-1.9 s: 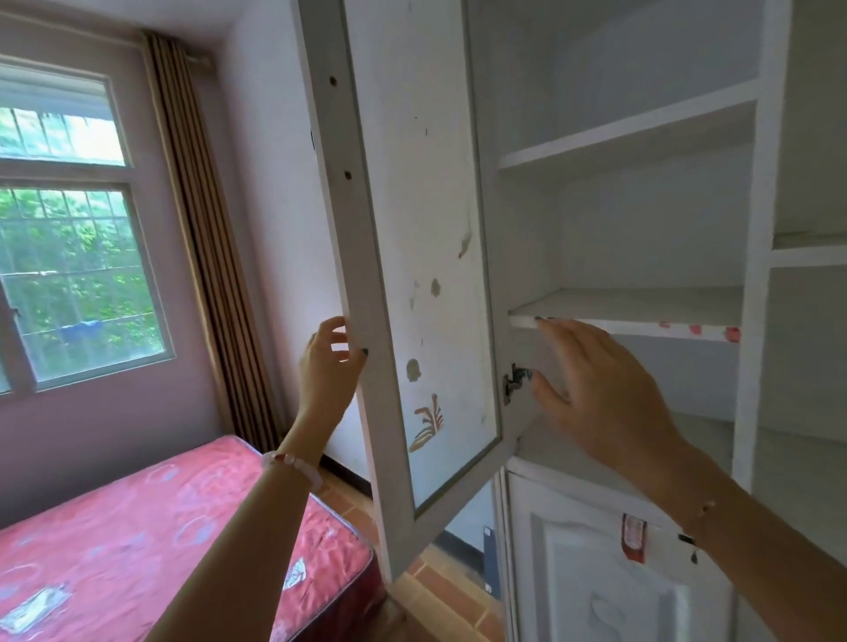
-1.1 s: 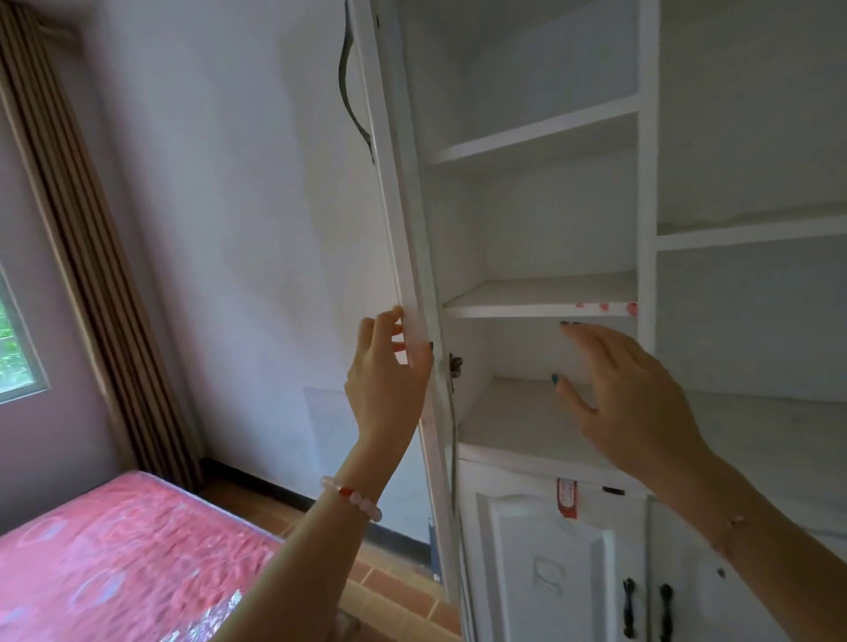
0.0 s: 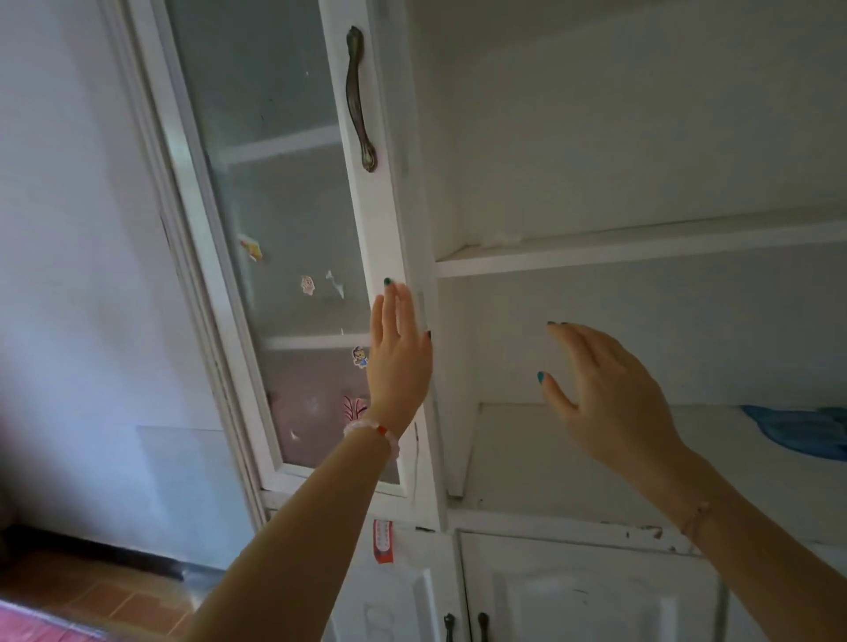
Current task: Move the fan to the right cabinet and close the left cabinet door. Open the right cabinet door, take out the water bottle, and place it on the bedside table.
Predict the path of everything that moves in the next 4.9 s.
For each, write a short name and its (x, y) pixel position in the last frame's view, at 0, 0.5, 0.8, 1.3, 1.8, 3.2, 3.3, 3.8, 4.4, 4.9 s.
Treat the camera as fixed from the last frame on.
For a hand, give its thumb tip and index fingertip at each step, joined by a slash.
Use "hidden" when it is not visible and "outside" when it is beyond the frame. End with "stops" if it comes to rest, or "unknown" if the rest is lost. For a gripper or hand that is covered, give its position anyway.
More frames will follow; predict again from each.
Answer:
white glass-panel cabinet door: (281, 199) (296, 198) (294, 211) (294, 211) (294, 211) hidden hidden hidden hidden hidden
left hand: (419, 339)/(402, 291) (436, 330)/(414, 277) (427, 329)/(415, 284) (411, 366)/(402, 322) (411, 472)/(415, 429) unknown
right hand: (548, 379)/(558, 332) (553, 364)/(563, 321) (546, 372)/(557, 328) (520, 397)/(533, 348) (521, 515)/(555, 445) unknown

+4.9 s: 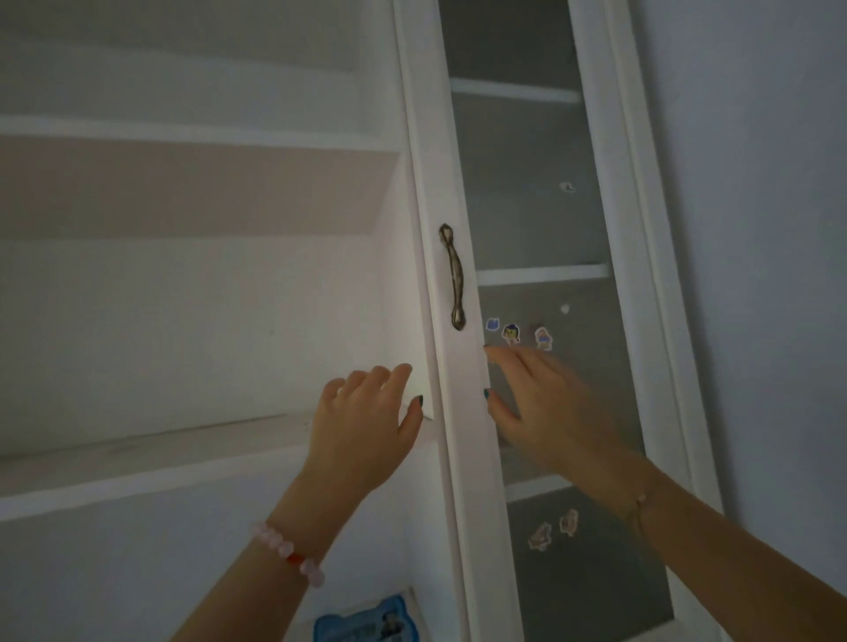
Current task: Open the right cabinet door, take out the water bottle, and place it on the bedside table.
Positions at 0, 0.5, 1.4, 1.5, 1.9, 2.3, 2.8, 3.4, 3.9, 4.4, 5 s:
white glass-panel cabinet door with cartoon stickers: (547, 311) (547, 311) (545, 307) (544, 308) (579, 298) (650, 298) (752, 295) (789, 289) (731, 320) stops
left hand: (413, 397)/(397, 383) (393, 384)/(374, 372) (375, 413)/(356, 400) (369, 420)/(351, 408) (405, 446)/(384, 429) (514, 491)/(477, 463) (704, 561)/(620, 528) (771, 539)/(681, 505) (802, 558)/(698, 518) (636, 566)/(573, 529) (551, 584)/(514, 550)
right hand: (487, 386)/(488, 346) (464, 271)/(474, 253) (448, 287)/(449, 291) (452, 284)/(453, 288) (525, 255)/(523, 259) (676, 219)/(664, 220) outside outside outside (770, 517)/(757, 427) (646, 552)/(649, 486)

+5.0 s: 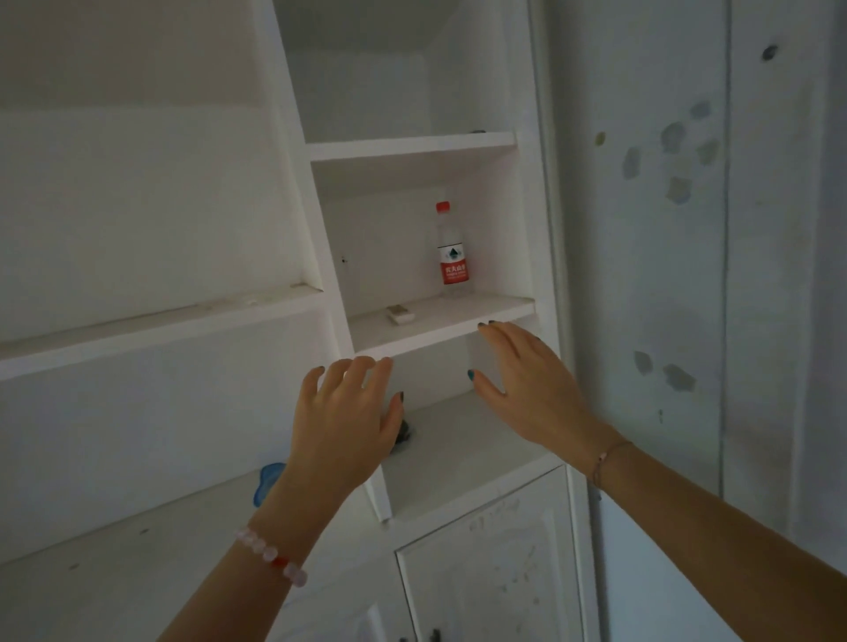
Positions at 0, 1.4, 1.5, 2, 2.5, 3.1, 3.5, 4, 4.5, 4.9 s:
water bottle with red cap: (451, 250) (451, 250) (451, 250) (451, 250) (446, 251) (439, 242) (454, 240) (485, 355) (553, 546) outside
left hand: (392, 394)/(376, 379) (433, 313)/(423, 309) (430, 308)/(420, 305) (420, 309)/(412, 305) (418, 307)/(409, 305) (415, 306)/(405, 305) (408, 313)/(402, 308) (444, 320)/(445, 299) (502, 509)/(526, 473) outside/(437, 618)
right hand: (471, 367)/(484, 323) (447, 271)/(451, 248) (443, 260)/(454, 239) (438, 265)/(445, 261) (437, 267)/(454, 253) (427, 261)/(445, 246) (439, 260)/(456, 241) (467, 379)/(486, 347) (538, 595)/(552, 526) outside

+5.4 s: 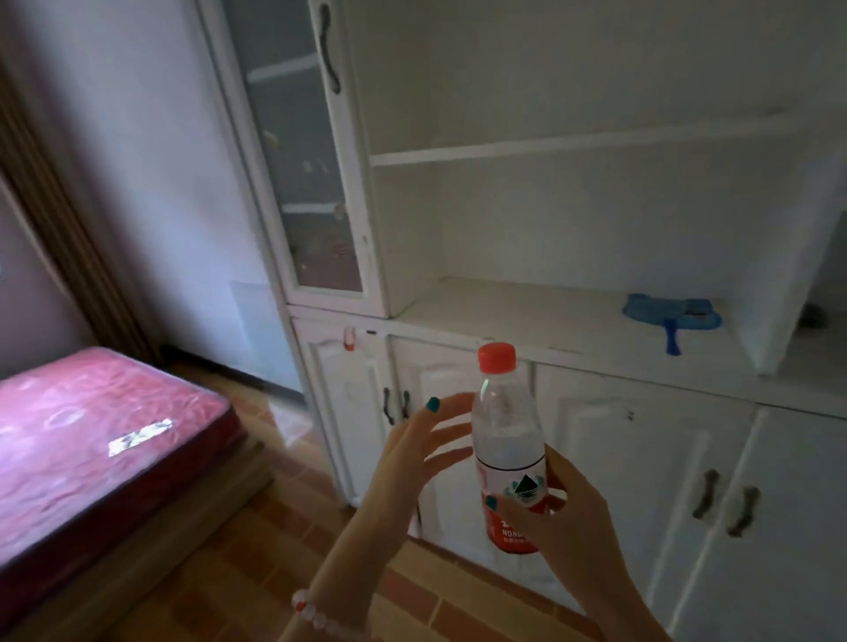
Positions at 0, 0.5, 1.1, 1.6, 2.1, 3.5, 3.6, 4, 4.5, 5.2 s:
water bottle with red cap: (510, 457) (85, 589) outside outside hidden hidden hidden hidden hidden hidden
left hand: (453, 399)/(484, 399) outside outside unknown
right hand: (487, 508)/(517, 449) outside/(90, 563) outside outside unknown

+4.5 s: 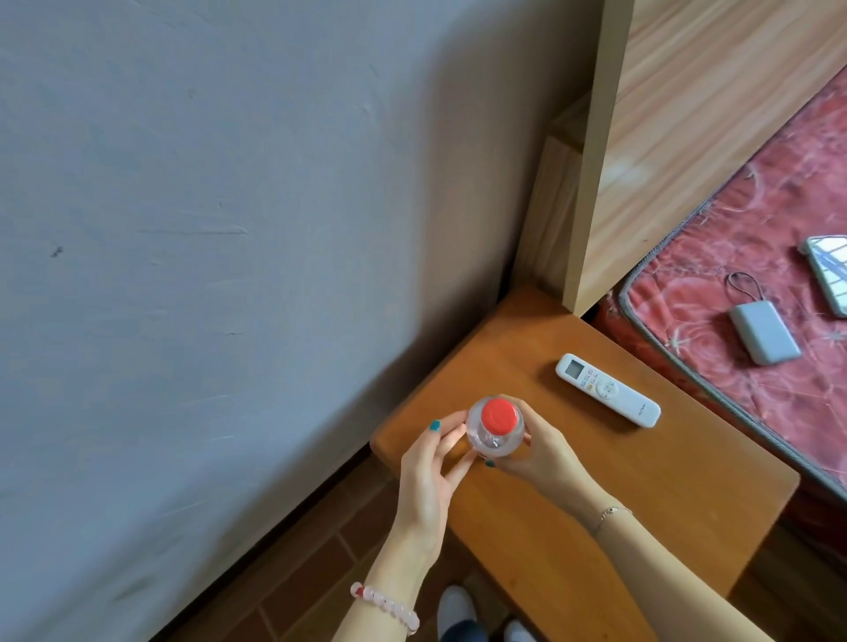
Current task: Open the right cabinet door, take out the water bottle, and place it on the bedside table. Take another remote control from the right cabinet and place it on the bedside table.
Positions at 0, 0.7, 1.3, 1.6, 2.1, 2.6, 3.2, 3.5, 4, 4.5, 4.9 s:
left hand: (447, 419)/(474, 414) outside/(500, 504) unknown
right hand: (483, 460)/(490, 399) (675, 579)/(706, 467) unknown

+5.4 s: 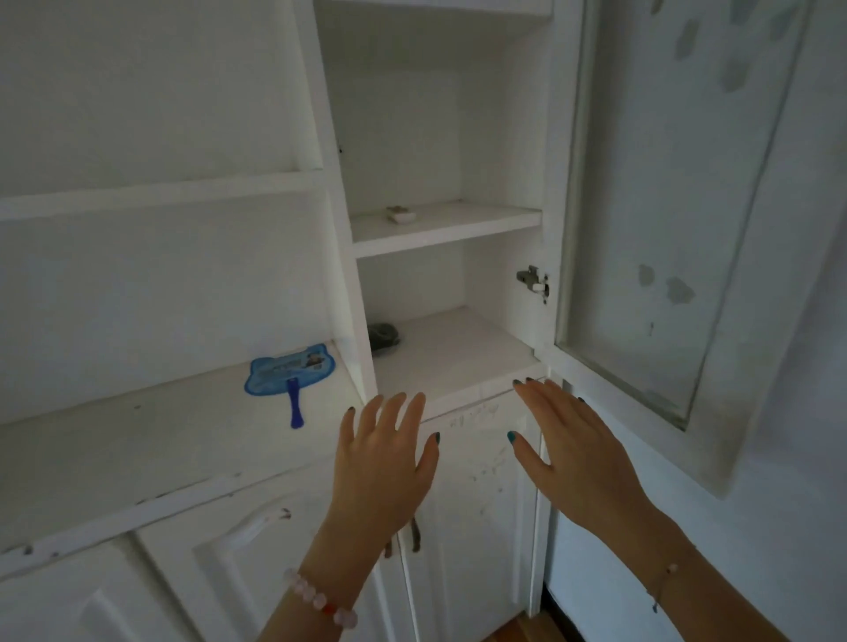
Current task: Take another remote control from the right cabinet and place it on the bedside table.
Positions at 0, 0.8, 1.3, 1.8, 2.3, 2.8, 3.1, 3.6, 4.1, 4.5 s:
white remote with colored buttons: (401, 213) (401, 213) (401, 213) (398, 213) (401, 208) (458, 201) (481, 273) (495, 420) (412, 552) outside
left hand: (433, 440)/(415, 412) (429, 319)/(422, 302) (433, 307)/(425, 294) (433, 317)/(423, 305) (425, 320)/(416, 305) (423, 323)/(415, 305) (438, 330)/(426, 306) (445, 404)/(453, 397) (338, 583)/(362, 549) outside
right hand: (508, 433)/(513, 378) (453, 280)/(461, 256) (392, 210)/(410, 193) (391, 215)/(408, 217) (400, 203)/(416, 211) (453, 205)/(468, 191) (483, 283)/(495, 263) (517, 449)/(520, 407) (455, 606)/(445, 533) outside

